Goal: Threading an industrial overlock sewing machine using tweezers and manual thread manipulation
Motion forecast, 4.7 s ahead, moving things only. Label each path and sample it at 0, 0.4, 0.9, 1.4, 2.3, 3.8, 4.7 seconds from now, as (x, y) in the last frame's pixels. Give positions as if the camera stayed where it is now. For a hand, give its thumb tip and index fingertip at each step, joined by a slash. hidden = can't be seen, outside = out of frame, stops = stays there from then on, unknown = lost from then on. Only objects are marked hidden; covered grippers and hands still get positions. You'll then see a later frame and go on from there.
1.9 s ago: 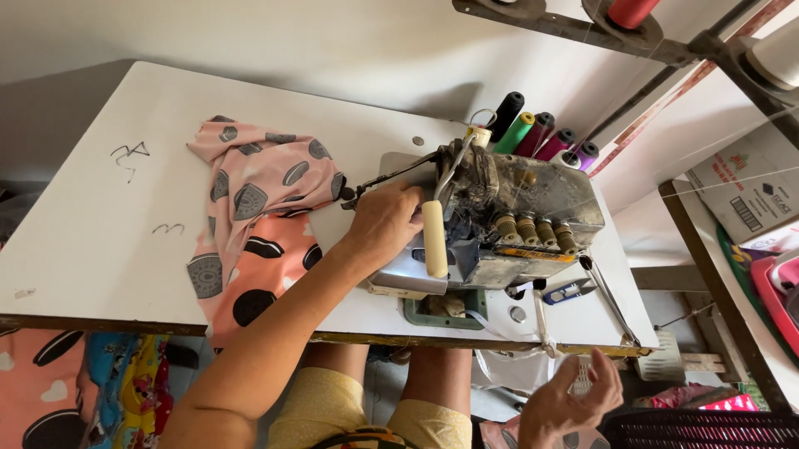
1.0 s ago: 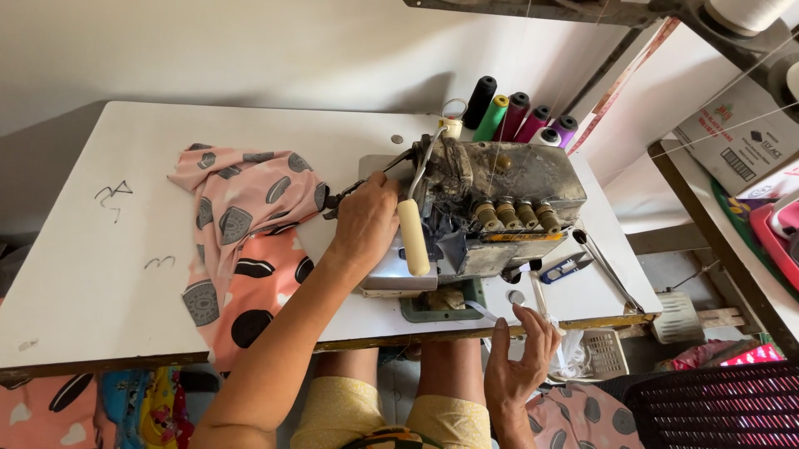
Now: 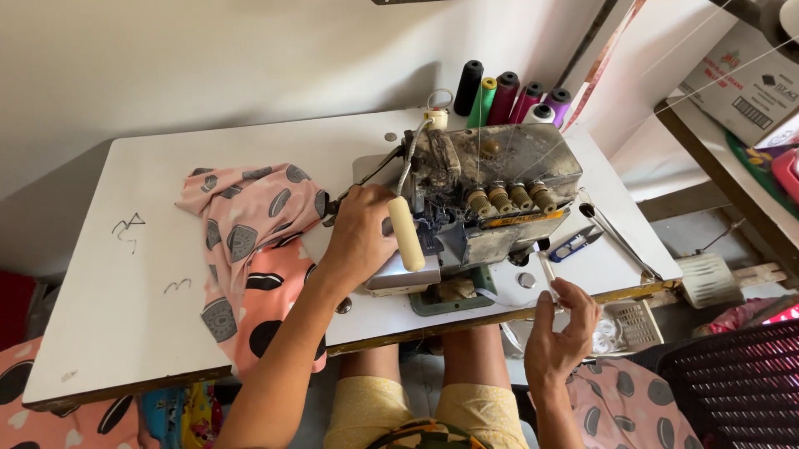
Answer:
blue thread snips: (574, 244) (574, 244) (574, 244) (583, 238) hidden (579, 260) (579, 260)
left hand: (395, 228)/(398, 206) (385, 234)/(383, 230) (394, 233)/(391, 225) (391, 228)/(391, 226) (397, 233)/(392, 235) (385, 206)/(388, 199) (305, 246)/(319, 238)
right hand: (548, 296)/(556, 282) (601, 259)/(615, 243) (627, 235)/(635, 229) (575, 246)/(596, 251) (447, 257)/(449, 242) (581, 253)/(597, 240) (392, 165)/(368, 139)

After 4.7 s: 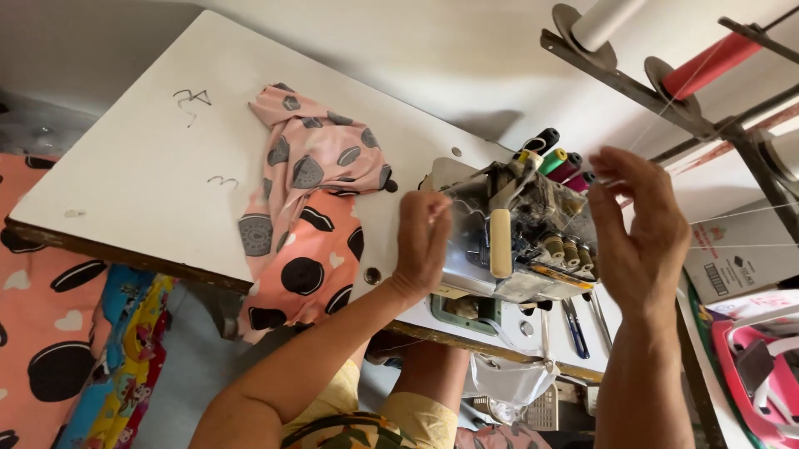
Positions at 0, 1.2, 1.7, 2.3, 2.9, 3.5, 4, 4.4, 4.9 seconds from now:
cream gooseneck machine lamp: (501, 242) (501, 242) (501, 242) (501, 242) (501, 242) (553, 238) (537, 269) stops
dark metal presser foot arm: (457, 186) (440, 150) (475, 236) (482, 213) stops
white thread chain: (464, 205) hidden (444, 192) stops
left hand: (442, 211)/(449, 210) (412, 139)/(417, 144) (448, 226)/(450, 215) (476, 253)/(464, 215) (474, 249)/(455, 214) (531, 241)/(537, 215) (495, 263)/(501, 242) (471, 236)/(464, 222) (469, 237)/(463, 229)
right hand: (599, 186)/(603, 157) (429, 197)/(404, 179) (490, 177)/(494, 152) (511, 197)/(510, 165) (514, 168)/(508, 160) (514, 196)/(505, 160) (521, 203)/(531, 173) (517, 202)/(543, 184) (518, 202)/(547, 187)

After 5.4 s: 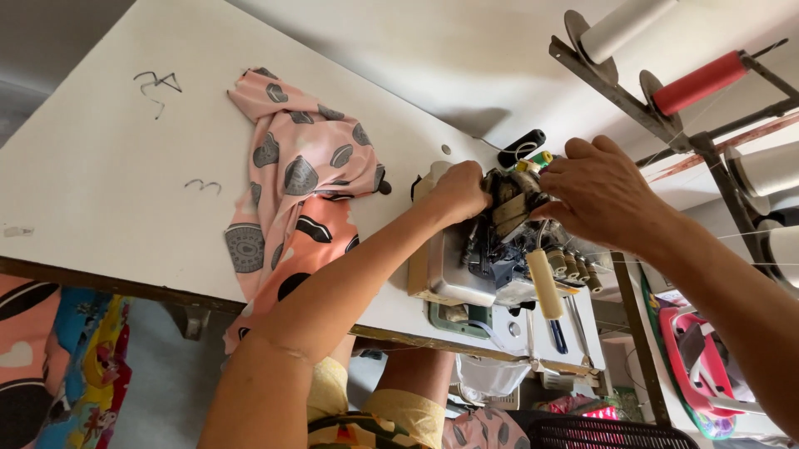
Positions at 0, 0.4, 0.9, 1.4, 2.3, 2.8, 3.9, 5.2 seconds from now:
pink cookie-print fabric piece: (303, 202) (303, 202) (303, 202) (303, 202) (303, 202) (303, 202) (316, 215) outside
left hand: (481, 202)/(475, 193) (461, 199)/(471, 186) (472, 196)/(475, 183) (473, 223)/(478, 213) (490, 260)/(496, 249) (588, 199)/(596, 182) (373, 127)/(370, 135) outside/(697, 440)
right hand: (533, 222)/(563, 206) (532, 225)/(564, 207) (535, 223)/(531, 183) (532, 225)/(534, 187) (552, 218)/(547, 141) (577, 324)/(605, 290) (445, 417)/(435, 376) unknown

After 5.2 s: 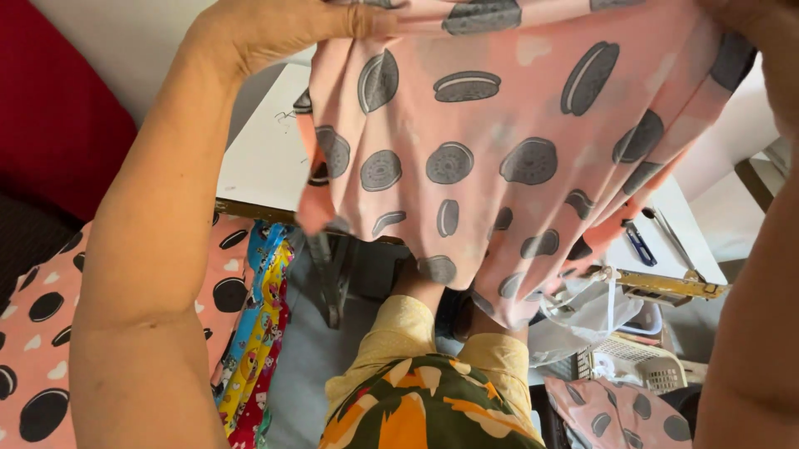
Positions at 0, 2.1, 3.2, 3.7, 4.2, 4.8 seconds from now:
pink cookie-print fabric piece: (499, 143) hidden (377, 175) (416, 201) (462, 219) (503, 212)

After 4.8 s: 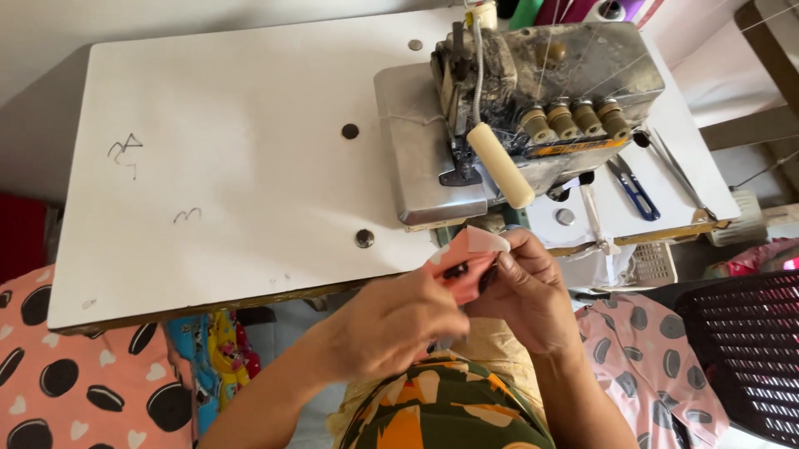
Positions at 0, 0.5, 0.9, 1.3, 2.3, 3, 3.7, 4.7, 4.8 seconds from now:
pink cookie-print fabric piece: (462, 266) (436, 315) (443, 319) (450, 324) (427, 329) (414, 337) outside (373, 347) (373, 341)
left hand: (451, 326)/(472, 326) (446, 278)/(451, 276) (454, 287)/(456, 288) (464, 294)/(473, 284) (451, 278)/(460, 270) (433, 264)/(445, 253) (469, 435)/(488, 444) (400, 244)/(413, 230) (394, 229)/(410, 215)
right hand: (498, 259)/(493, 252) (463, 288)/(462, 259) (476, 262)/(473, 264) (462, 276)/(449, 267) (459, 273)/(448, 273) (442, 296)/(449, 273) (481, 355)/(478, 340) (428, 309)/(428, 291) (435, 305)/(434, 291)

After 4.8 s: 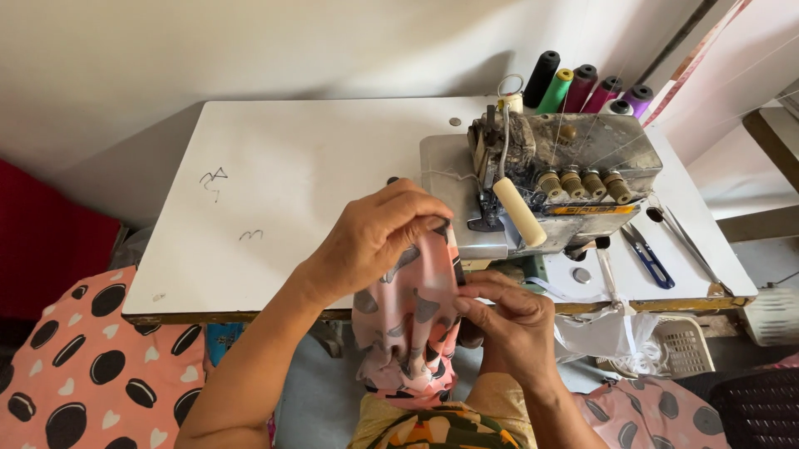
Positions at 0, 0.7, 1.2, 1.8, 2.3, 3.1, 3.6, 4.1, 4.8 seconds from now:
pink cookie-print fabric piece: (407, 318) (424, 312) (430, 306) (437, 305) (442, 302) (450, 280) (459, 272) (464, 268) (463, 263)
left hand: (435, 226)/(449, 215) (464, 222)/(477, 214) (467, 216)/(475, 206) (487, 221)/(488, 204) (488, 213)/(477, 210) (477, 224)/(478, 206) (485, 222)/(478, 203) (487, 224)/(484, 209) (471, 216)/(473, 190)
right hand: (458, 303)/(458, 292) (473, 287)/(470, 280) (487, 293)/(489, 287) (484, 283)/(480, 261) (486, 286)/(492, 228) (487, 266)/(494, 215) (489, 257)/(492, 263) (498, 264)/(509, 254) (496, 255)/(506, 249)

